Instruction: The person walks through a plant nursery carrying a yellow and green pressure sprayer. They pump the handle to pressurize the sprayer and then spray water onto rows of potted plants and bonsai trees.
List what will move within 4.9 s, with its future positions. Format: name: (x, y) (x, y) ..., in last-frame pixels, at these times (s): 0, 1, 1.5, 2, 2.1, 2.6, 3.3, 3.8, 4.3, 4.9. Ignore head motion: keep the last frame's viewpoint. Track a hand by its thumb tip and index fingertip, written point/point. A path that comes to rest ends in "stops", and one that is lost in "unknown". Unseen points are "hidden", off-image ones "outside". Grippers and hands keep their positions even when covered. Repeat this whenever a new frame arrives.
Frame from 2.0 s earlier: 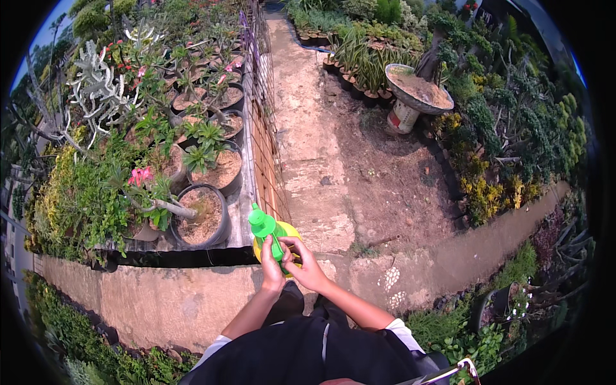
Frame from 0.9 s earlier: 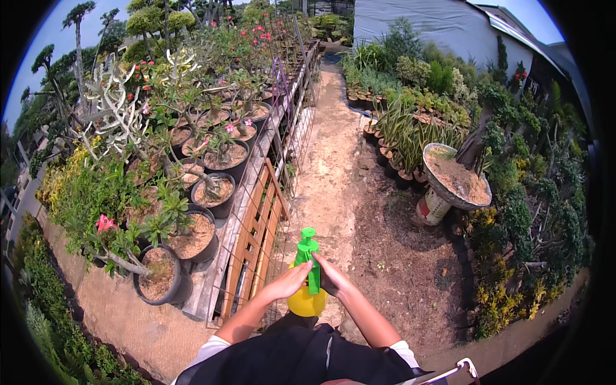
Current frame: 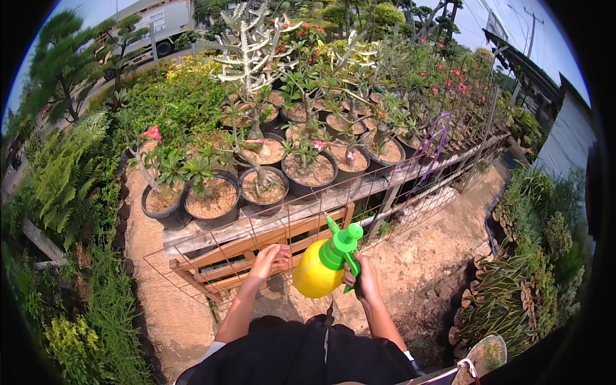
yellow and green pressure sprayer: (329, 260) (357, 243) (340, 221) (336, 210) (340, 201) (337, 190) (311, 171) (312, 196) (323, 208) (333, 201)
left hand: (278, 246)/(288, 249) (327, 276)/(329, 274) (314, 254)/(321, 250) (312, 238)/(319, 237) (315, 231)/(322, 228) (314, 219)/(322, 220) (290, 203)/(300, 206) (291, 226)/(300, 230) (302, 237)/(311, 241) (308, 228)/(318, 232)
right hand: (356, 254)/(349, 266) (399, 234)/(390, 246) (382, 223)/(370, 236) (374, 206)/(365, 218) (378, 197)/(368, 210) (372, 182)/(362, 194) (339, 159)/(329, 172) (337, 183)/(330, 193) (348, 197)/(340, 206) (360, 193)/(349, 206)

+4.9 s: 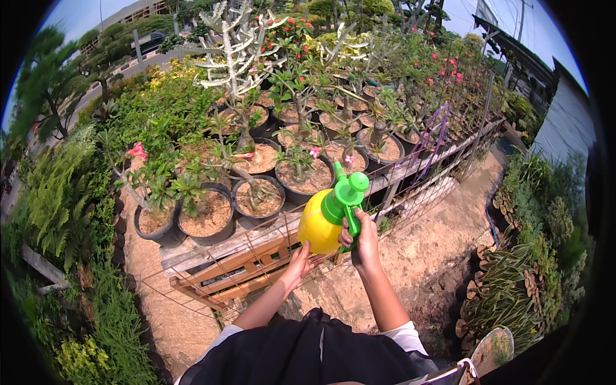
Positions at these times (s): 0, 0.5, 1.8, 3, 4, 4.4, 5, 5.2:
yellow and green pressure sprayer: (330, 214) (336, 233) (367, 280) (385, 286) (415, 234) (429, 213) (433, 197) (436, 202)
left hand: (306, 241)/(317, 242) (314, 261)/(322, 261) (337, 304)/(334, 304) (324, 305)/(323, 302) (367, 239)/(366, 238) (441, 195)/(436, 182) (446, 169)/(442, 171) (445, 176)/(440, 178)
right hand: (360, 208)/(349, 222) (366, 227)/(357, 236) (386, 271)/(380, 278) (404, 275)/(398, 283) (429, 226)/(425, 235) (424, 218)/(426, 221) (428, 206)/(430, 207) (435, 203)/(437, 204)

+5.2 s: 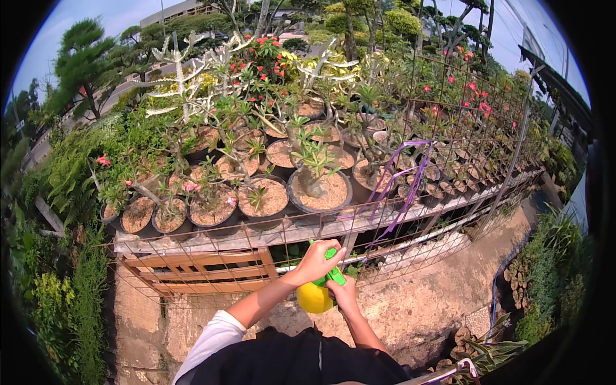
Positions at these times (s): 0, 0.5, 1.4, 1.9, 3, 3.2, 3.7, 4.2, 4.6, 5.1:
yellow and green pressure sprayer: (320, 283) (333, 278) (345, 270) (341, 268) (353, 250) (359, 253) (356, 261) (342, 278) (341, 281) (327, 285)
left hand: (345, 252)/(339, 253) (350, 237)/(342, 242) (299, 281)/(295, 274) (301, 286)/(299, 281) (312, 272)/(317, 270) (317, 273)/(322, 272) (319, 278)/(322, 278) (309, 293)/(314, 296) (311, 297)/(316, 299) (299, 300)/(304, 302)
right hand: (327, 283)/(330, 285) (332, 283)/(335, 283) (372, 257)/(365, 266) (373, 252)/(363, 262) (396, 248)/(383, 260) (399, 252)/(387, 262) (394, 259)/(384, 271) (371, 273)/(363, 283) (367, 277)/(359, 286) (354, 280)/(346, 289)

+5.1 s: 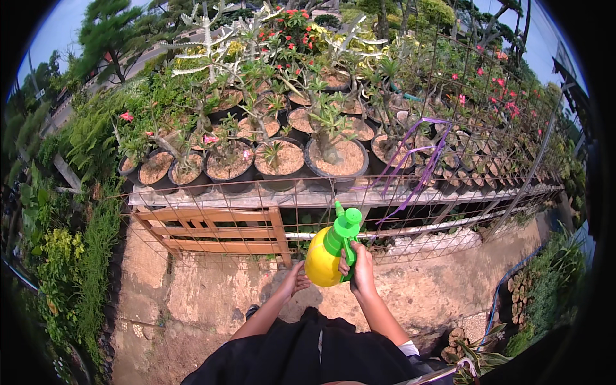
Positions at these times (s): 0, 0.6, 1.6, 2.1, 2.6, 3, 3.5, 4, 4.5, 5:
yellow and green pressure sprayer: (330, 248) (295, 240) (297, 257) (310, 263) (330, 266) (354, 259) (372, 251) (383, 249) (383, 246) (354, 251)
left hand: (300, 262)/(306, 266) (268, 247)/(277, 256) (274, 261)/(279, 267) (285, 267)/(289, 271) (306, 273)/(309, 280) (321, 271)/(321, 277) (333, 259)/(331, 266) (343, 254)/(339, 258) (341, 255)/(337, 254) (350, 246)/(359, 250)
right hand: (355, 242)/(347, 251) (307, 237)/(297, 245) (304, 254)/(294, 261) (320, 259)/(310, 268) (344, 266)/(335, 275) (368, 259)/(359, 268) (387, 249)/(380, 256) (398, 249)/(389, 256) (405, 243)/(395, 251) (358, 245)/(354, 249)

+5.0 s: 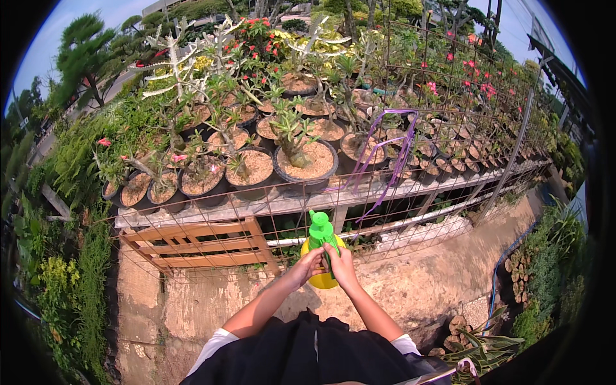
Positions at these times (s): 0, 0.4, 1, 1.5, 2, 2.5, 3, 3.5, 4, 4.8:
yellow and green pressure sprayer: (322, 252) (306, 257) (269, 185) (264, 160) (262, 159) (258, 153) (262, 159) (261, 161) (261, 158) (254, 160)
left hand: (318, 248)/(330, 251) (299, 238)/(314, 245) (257, 179)/(265, 195) (258, 160)/(264, 171) (263, 160)/(267, 170) (264, 158)/(267, 173) (264, 161)/(267, 176) (263, 164)/(269, 178) (268, 168)/(271, 182) (241, 153)/(251, 165)
right hand: (324, 246)/(323, 250) (300, 268)/(306, 255) (303, 251)/(302, 245) (259, 134)/(262, 126) (251, 134)/(256, 133) (244, 109)/(251, 111) (254, 130)/(260, 132) (255, 142)/(261, 145) (253, 133)/(260, 136) (296, 194)/(300, 184)

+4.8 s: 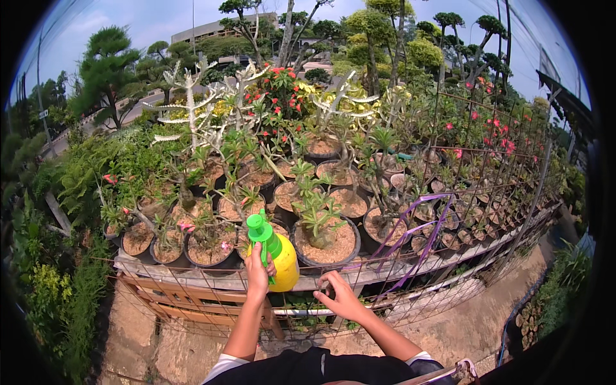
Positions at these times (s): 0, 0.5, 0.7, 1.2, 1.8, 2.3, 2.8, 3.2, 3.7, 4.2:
yellow and green pressure sprayer: (270, 253) (285, 271) (277, 280) (278, 282) (249, 284) (264, 289) (303, 279) (319, 266) (310, 264) (320, 270)
left hand: (256, 244)/(267, 257) (261, 271)/(276, 285) (268, 283)/(283, 300) (260, 285)/(275, 302) (228, 286)/(247, 304) (246, 288)/(264, 306) (292, 280)/(305, 299) (309, 266)/(321, 286) (299, 264)/(312, 282) (315, 266)/(325, 286)
right hand: (317, 294)/(321, 283) (289, 314)/(293, 303) (289, 316)/(290, 308) (291, 318)/(293, 310) (269, 317)/(273, 308) (281, 323)/(283, 318) (308, 317)/(313, 309) (322, 305)/(327, 297) (315, 303)/(319, 296) (321, 307)/(325, 302)

